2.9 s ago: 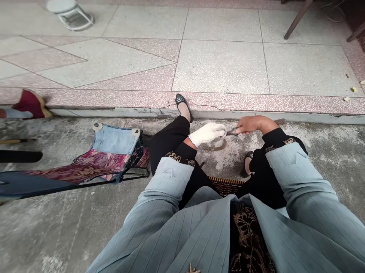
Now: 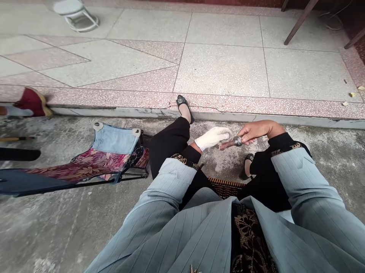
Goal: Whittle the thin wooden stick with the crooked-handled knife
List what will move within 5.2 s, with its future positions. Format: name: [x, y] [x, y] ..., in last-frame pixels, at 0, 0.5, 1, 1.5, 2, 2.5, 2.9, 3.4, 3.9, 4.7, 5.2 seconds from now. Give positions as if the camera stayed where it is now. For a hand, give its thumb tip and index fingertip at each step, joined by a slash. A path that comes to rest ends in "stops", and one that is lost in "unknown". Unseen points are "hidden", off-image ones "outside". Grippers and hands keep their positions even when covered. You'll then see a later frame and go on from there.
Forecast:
reddish wooden stick with metal band: [245, 138] [242, 124] [247, 117] [249, 139] [242, 118] [243, 126] [243, 117] [244, 142] [243, 117] [244, 130] [236, 116]
crooked-handled knife: [221, 144] [225, 148] [222, 150] [216, 149] [216, 152] [219, 149] [216, 151] [217, 150] [215, 153] [216, 150] [221, 155]
left hand: [231, 135]/[231, 138] [233, 140]/[232, 144] [232, 132]/[231, 138] [231, 136]/[229, 140] [233, 140]/[231, 145] [229, 131]/[228, 134] [232, 138]/[232, 142] [228, 135]/[228, 138] [232, 139]/[231, 142] [224, 133]/[225, 133] [224, 138]/[221, 141]
right hand: [241, 143]/[247, 144] [233, 125]/[239, 128] [241, 118]/[240, 122] [241, 144]/[247, 142] [233, 119]/[239, 123] [236, 131]/[240, 134] [233, 116]/[238, 120] [238, 147]/[246, 146] [233, 115]/[237, 120] [240, 135]/[240, 138] [227, 116]/[231, 120]

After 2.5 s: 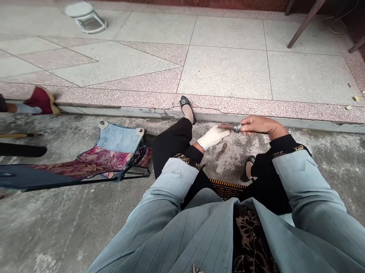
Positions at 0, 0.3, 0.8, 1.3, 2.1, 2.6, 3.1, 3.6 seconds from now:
reddish wooden stick with metal band: [245, 128] [245, 119] [246, 143] [245, 119] [246, 132] [238, 117] [241, 133] [241, 125]
left hand: [231, 133]/[231, 136] [234, 139]/[234, 144] [231, 137]/[230, 139] [235, 140]/[233, 144] [226, 135]/[227, 134] [226, 139]/[223, 142] [232, 124]/[232, 127] [229, 133]/[226, 136]
right hand: [239, 132]/[242, 135] [236, 118]/[241, 122] [240, 149]/[248, 148] [236, 117]/[240, 122] [243, 137]/[243, 139] [230, 118]/[234, 121] [236, 138]/[237, 140] [233, 124]/[237, 127]

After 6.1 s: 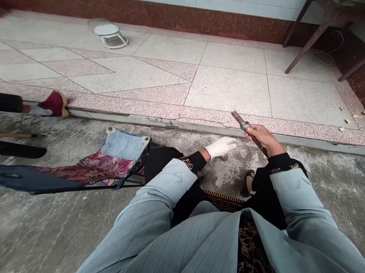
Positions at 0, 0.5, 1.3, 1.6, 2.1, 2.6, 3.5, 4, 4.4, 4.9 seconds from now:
reddish wooden stick with metal band: [250, 133] [251, 144] [251, 134] [249, 148] [253, 147] [248, 140] [249, 137] [250, 134] [251, 147] [251, 132]
crooked-handled knife: [223, 158] [228, 163] [223, 163] [222, 162] [220, 162] [220, 162] [221, 162] [220, 160] [221, 165] [219, 164]
left hand: [237, 145]/[236, 150] [237, 154]/[236, 156] [243, 149]/[241, 156] [236, 156]/[232, 160] [242, 147]/[239, 152] [238, 154]/[234, 159] [238, 152]/[234, 157] [239, 147]/[236, 154] [235, 145]/[231, 150] [242, 152]/[238, 158]
right hand: [245, 129]/[247, 132] [242, 144]/[245, 145] [243, 131]/[247, 136] [241, 153]/[246, 155] [250, 148]/[248, 152] [241, 140]/[244, 142] [243, 139]/[246, 142] [245, 130]/[246, 135] [244, 152]/[247, 154] [244, 131]/[244, 132]

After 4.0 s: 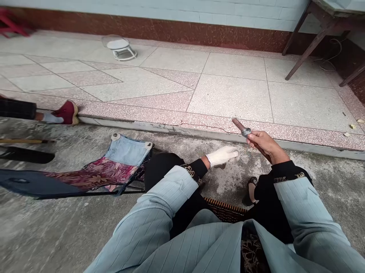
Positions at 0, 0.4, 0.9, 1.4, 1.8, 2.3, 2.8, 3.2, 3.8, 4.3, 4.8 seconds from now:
reddish wooden stick with metal band: [252, 140] [253, 152] [252, 137] [257, 154] [248, 159] [247, 143] [255, 145] [250, 143] [254, 143] [253, 161] [254, 141]
crooked-handled knife: [222, 165] [222, 170] [220, 170] [218, 169] [219, 169] [219, 170] [223, 165] [221, 177] [224, 166] [218, 168] [220, 172]
left hand: [241, 153]/[238, 159] [237, 151]/[233, 156] [244, 157]/[240, 164] [234, 149]/[232, 152] [235, 144]/[235, 148] [240, 155]/[237, 160] [243, 152]/[241, 159] [241, 156]/[236, 161] [244, 151]/[242, 159] [238, 154]/[236, 157] [244, 158]/[240, 164]
right hand: [247, 135]/[247, 140] [246, 157]/[249, 159] [246, 136]/[245, 137] [252, 160]/[247, 162] [244, 163]/[248, 168] [241, 142]/[244, 145] [252, 144]/[249, 148] [244, 144]/[249, 148] [252, 141]/[252, 146] [248, 166]/[255, 167] [247, 139]/[251, 144]

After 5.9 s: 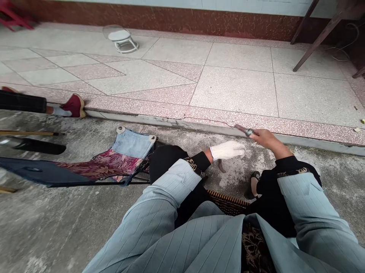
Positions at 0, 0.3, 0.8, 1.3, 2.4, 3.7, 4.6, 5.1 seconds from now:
reddish wooden stick with metal band: [255, 136] [255, 152] [259, 133] [254, 157] [258, 138] [258, 134] [263, 132] [258, 136]
crooked-handled knife: [221, 165] [221, 162] [223, 164] [226, 162] [225, 163] [226, 164] [230, 164] [227, 159]
left hand: [245, 152]/[241, 154] [241, 144]/[239, 146] [245, 151]/[241, 156] [243, 145]/[240, 148] [244, 141]/[242, 148] [246, 149]/[243, 154] [248, 152]/[244, 157] [244, 149]/[239, 154]
right hand: [249, 137]/[251, 138] [252, 158]/[257, 159] [251, 127]/[254, 132] [253, 162]/[258, 163] [253, 139]/[254, 143] [251, 131]/[254, 135] [255, 125]/[257, 130] [252, 137]/[254, 138]

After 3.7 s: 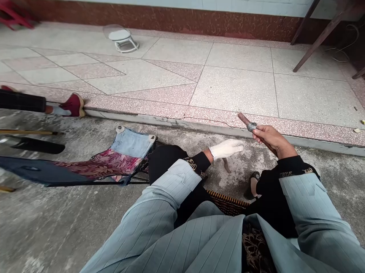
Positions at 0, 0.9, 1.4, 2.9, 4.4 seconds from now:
reddish wooden stick with metal band: [258, 134] [263, 132] [258, 136] [259, 154] [255, 155]
crooked-handled knife: [226, 165] [230, 165] [226, 159] [223, 158] [231, 171]
right hand: [251, 131]/[254, 135] [255, 125]/[257, 130] [252, 137]/[254, 138] [256, 161]/[258, 159] [254, 161]/[254, 162]

